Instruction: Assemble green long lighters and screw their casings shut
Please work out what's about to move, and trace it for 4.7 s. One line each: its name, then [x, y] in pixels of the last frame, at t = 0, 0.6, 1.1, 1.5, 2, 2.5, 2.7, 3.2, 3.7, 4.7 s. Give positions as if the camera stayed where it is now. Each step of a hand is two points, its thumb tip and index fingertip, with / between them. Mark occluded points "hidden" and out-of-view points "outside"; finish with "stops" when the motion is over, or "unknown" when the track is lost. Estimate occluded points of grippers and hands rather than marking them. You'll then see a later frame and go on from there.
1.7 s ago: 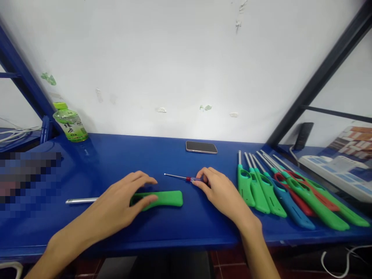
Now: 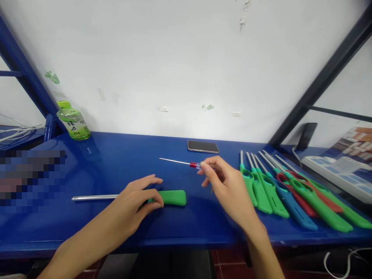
small screwdriver with red and purple handle: [191, 164] [193, 165] [201, 172] [198, 177] [197, 177] [200, 178] [198, 177] [195, 177] [193, 178] [189, 181]
left hand: [160, 200]/[160, 208] [158, 198]/[165, 207] [161, 184]/[167, 183] [165, 188]/[171, 190] [164, 189]/[172, 185] [180, 193]/[192, 183] [184, 195]/[194, 188] [183, 191]/[191, 191] [180, 198]/[187, 190] [173, 207]/[183, 197]
right hand: [202, 164]/[200, 170] [202, 164]/[203, 169] [213, 162]/[212, 166] [208, 166]/[207, 170] [208, 169]/[203, 169] [203, 177]/[198, 154] [199, 177]/[192, 156] [195, 177]/[187, 158] [197, 173]/[187, 154] [191, 173]/[181, 160]

